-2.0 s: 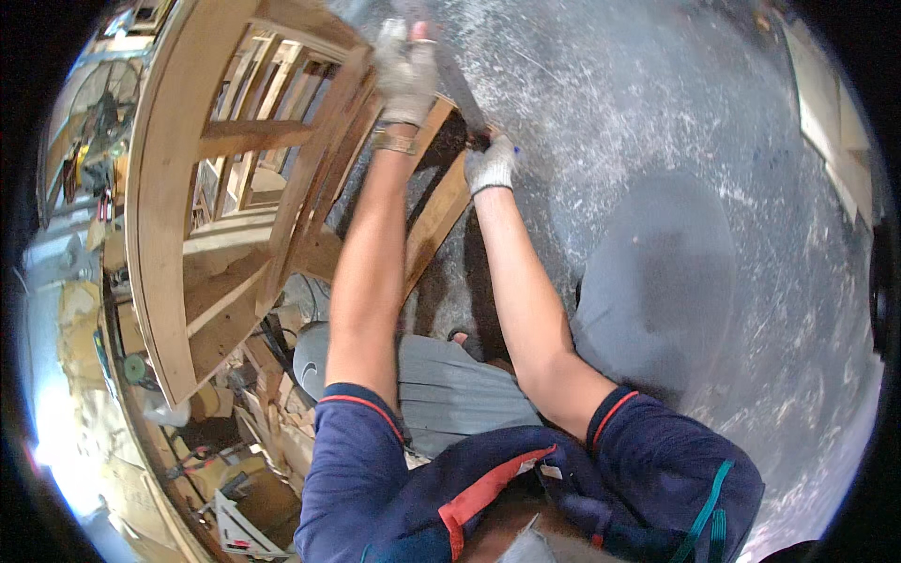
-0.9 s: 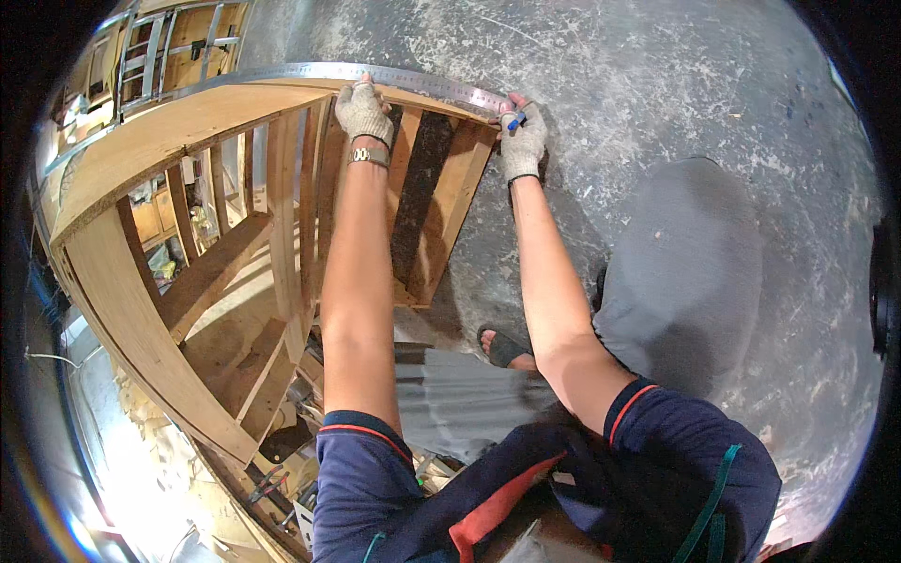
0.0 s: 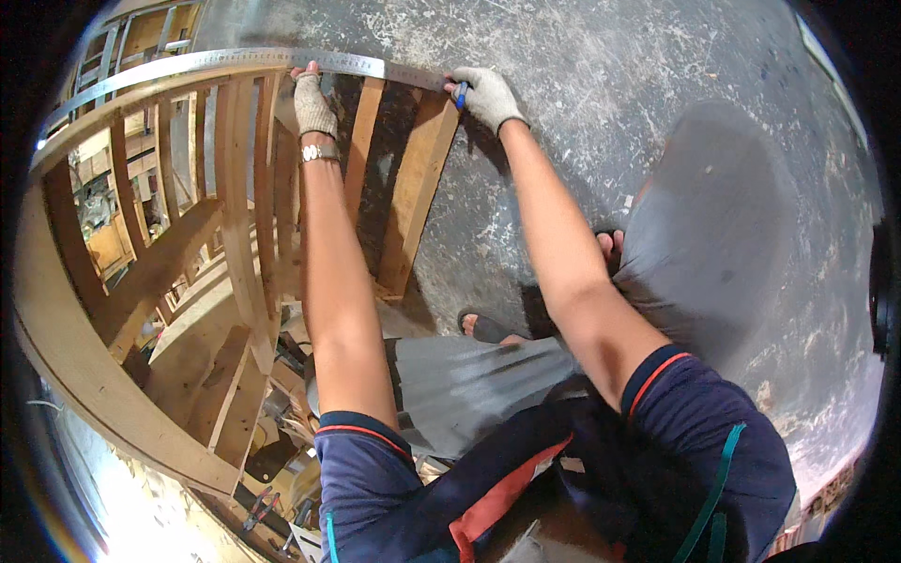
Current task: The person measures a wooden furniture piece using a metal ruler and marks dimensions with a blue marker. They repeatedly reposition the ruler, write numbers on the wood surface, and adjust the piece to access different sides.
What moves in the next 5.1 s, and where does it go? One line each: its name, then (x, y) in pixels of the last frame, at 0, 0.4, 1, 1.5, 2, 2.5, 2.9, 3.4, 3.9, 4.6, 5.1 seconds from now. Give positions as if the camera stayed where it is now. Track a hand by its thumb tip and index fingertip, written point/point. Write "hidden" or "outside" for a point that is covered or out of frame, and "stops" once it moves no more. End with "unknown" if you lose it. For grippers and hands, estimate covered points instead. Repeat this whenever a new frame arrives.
long metal ruler: (260, 58) (292, 51) (316, 49) stops
left hand: (311, 58)/(308, 63) (311, 53)/(310, 54) (348, 45)/(333, 64) (340, 55)/(338, 65) stops

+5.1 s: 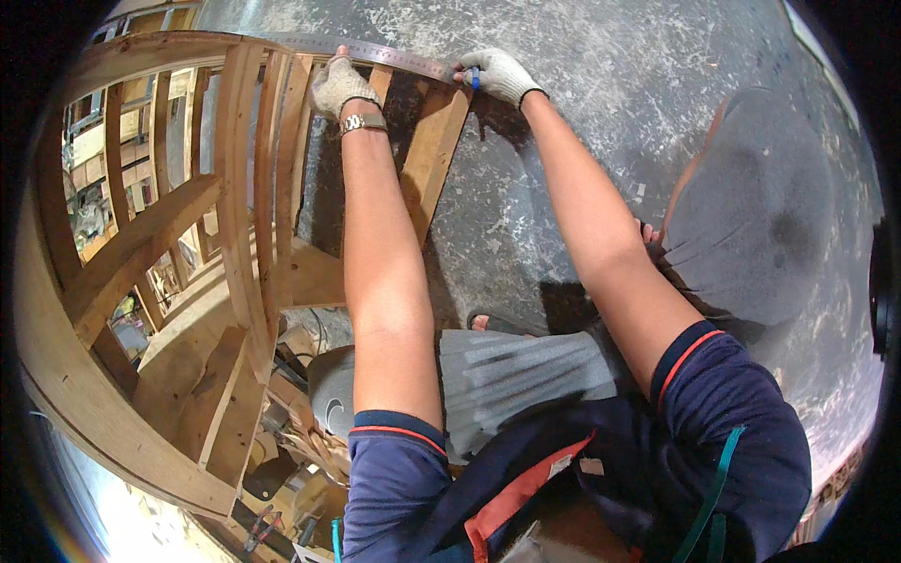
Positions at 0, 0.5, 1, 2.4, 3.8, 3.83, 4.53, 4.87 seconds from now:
long metal ruler: (318, 44) (320, 42) (315, 21) hidden hidden hidden hidden hidden
blue marker: (474, 79) (477, 78) (496, 91) hidden hidden hidden hidden hidden
left hand: (344, 45)/(341, 60) (345, 45)/(342, 57) (338, 22)/(347, 36) outside outside outside outside outside

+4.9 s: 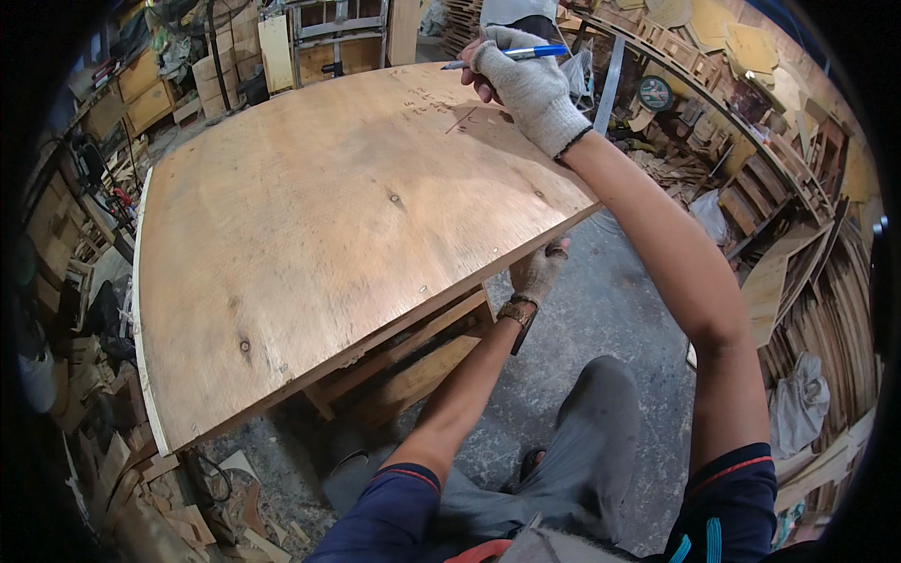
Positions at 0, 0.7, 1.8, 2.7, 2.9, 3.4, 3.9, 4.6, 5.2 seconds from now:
long metal ruler: (611, 84) (700, 129) (679, 208) (799, 354) (819, 373) (739, 211) (577, 149) (612, 180) (629, 175)
blue marker: (510, 55) hidden (725, 213) (859, 376) hidden hidden (764, 103) (757, 113) (738, 156)
wooden furniture frame with plywood panels: (363, 246) (363, 246) (336, 255) (482, 258) (480, 267) (486, 278) stops
left hand: (567, 241)/(550, 244) (651, 253)/(621, 272) (95, 344)/(93, 303) (749, 312)/(750, 294) (765, 305)/(758, 293) (371, 201)/(391, 188) (417, 251)/(425, 252) (441, 288)/(423, 295) (426, 293)/(416, 295)
right hand: (461, 45)/(455, 56) (777, 178)/(765, 149) (724, 169)/(705, 162) (865, 325)/(855, 311) unknown

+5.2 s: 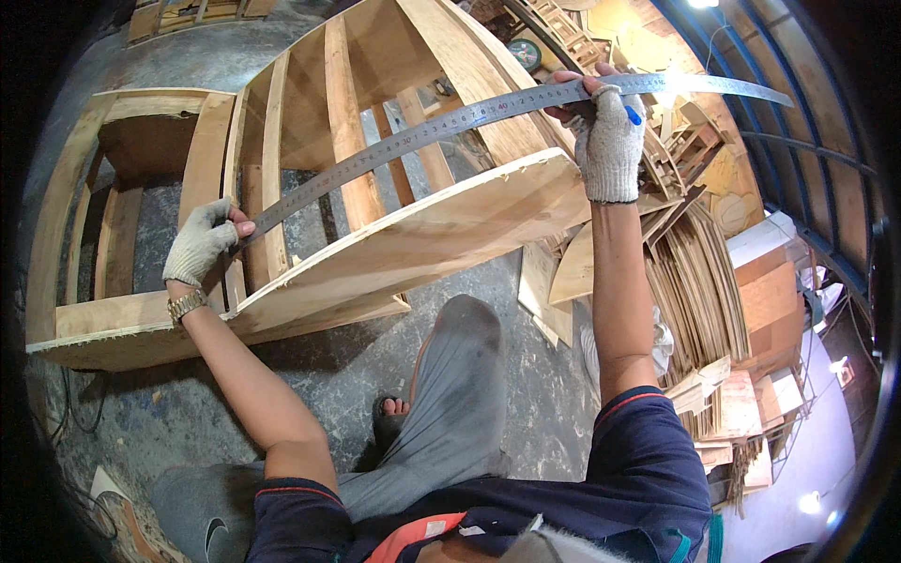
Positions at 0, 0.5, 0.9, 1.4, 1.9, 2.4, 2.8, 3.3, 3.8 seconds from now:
long metal ruler: (514, 103) (498, 104) (460, 109) (497, 107) (503, 94) (521, 89) (534, 49) outside hidden
blue marker: (632, 114) (642, 104) (650, 91) (658, 105) (626, 94) (622, 96) (647, 71) (597, 88) (529, 27)
left hand: (251, 224)/(240, 228) (258, 222)/(241, 227) (266, 216)/(247, 221) (268, 220)/(256, 223) (251, 223)/(240, 226) (255, 224)/(246, 222) (266, 212)/(240, 211) (281, 140)/(253, 169) (157, 68)/(175, 150)
right hand: (593, 78)/(592, 63) (602, 71)/(595, 56) (607, 64)/(608, 45) (611, 74)/(611, 55) (586, 63)/(592, 46) (590, 65)/(592, 47) (632, 41)/(613, 20) (598, 66)/(561, 53) (503, 12)/(489, 13)

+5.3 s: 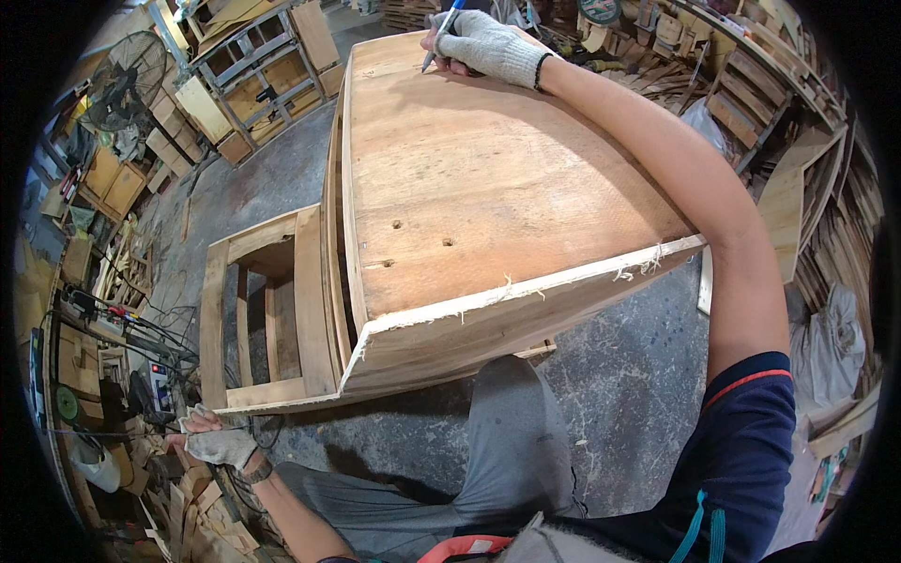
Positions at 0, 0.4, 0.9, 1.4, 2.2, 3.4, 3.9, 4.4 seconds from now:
long metal ruler: hidden hidden hidden hidden hidden (252, 256) (509, 217) (480, 191)
blue marker: (442, 31) (434, 34) (444, 31) (435, 37) (471, 10) hidden hidden hidden
wooden furniture frame with plywood panels: (436, 246) (436, 246) (436, 246) (436, 246) (436, 246) (436, 246) (436, 246) (394, 292)
left hand: (171, 443)/(200, 430) (169, 445)/(201, 437) (168, 444)/(194, 426) (171, 446)/(197, 434) (200, 426)/(184, 419) (311, 369)/(320, 363) (192, 388)/(194, 404) (224, 412)/(232, 409)
right hand: (436, 42)/(439, 36) (431, 43)/(435, 39) (436, 37)/(440, 37) (426, 42)/(433, 41) (446, 14)/(444, 15) unknown

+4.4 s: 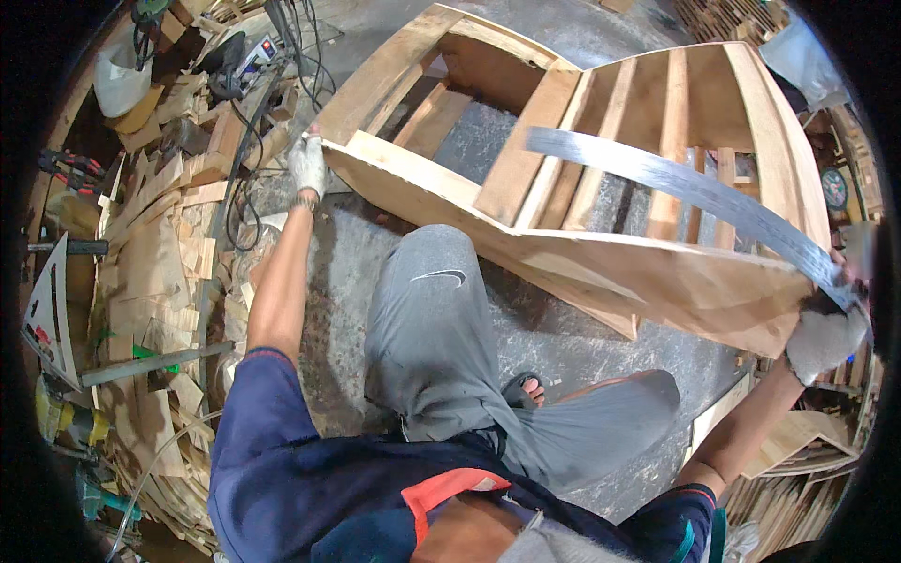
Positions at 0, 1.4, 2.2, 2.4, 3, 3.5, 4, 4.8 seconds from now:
long metal ruler: (753, 218) (570, 182) (570, 201) (579, 203) (589, 214) (581, 216) (575, 217) (589, 221)
blue marker: hidden (566, 152) (551, 175) (556, 180) (613, 194) (595, 191) (556, 220) (605, 218)
wooden furniture frame with plywood panels: (570, 183) (636, 230) stops
left hand: (316, 124)/(320, 131) (504, 253)/(507, 258) (524, 280)/(518, 262) (523, 283)/(518, 262) (520, 284)/(516, 260) stops
right hand: (869, 293)/(857, 276) (539, 107)/(538, 124) (530, 131)/(540, 154) (544, 134)/(542, 158) (610, 151)/(601, 167) (597, 146)/(575, 163) (554, 143)/(528, 176) (603, 162)/(590, 177)

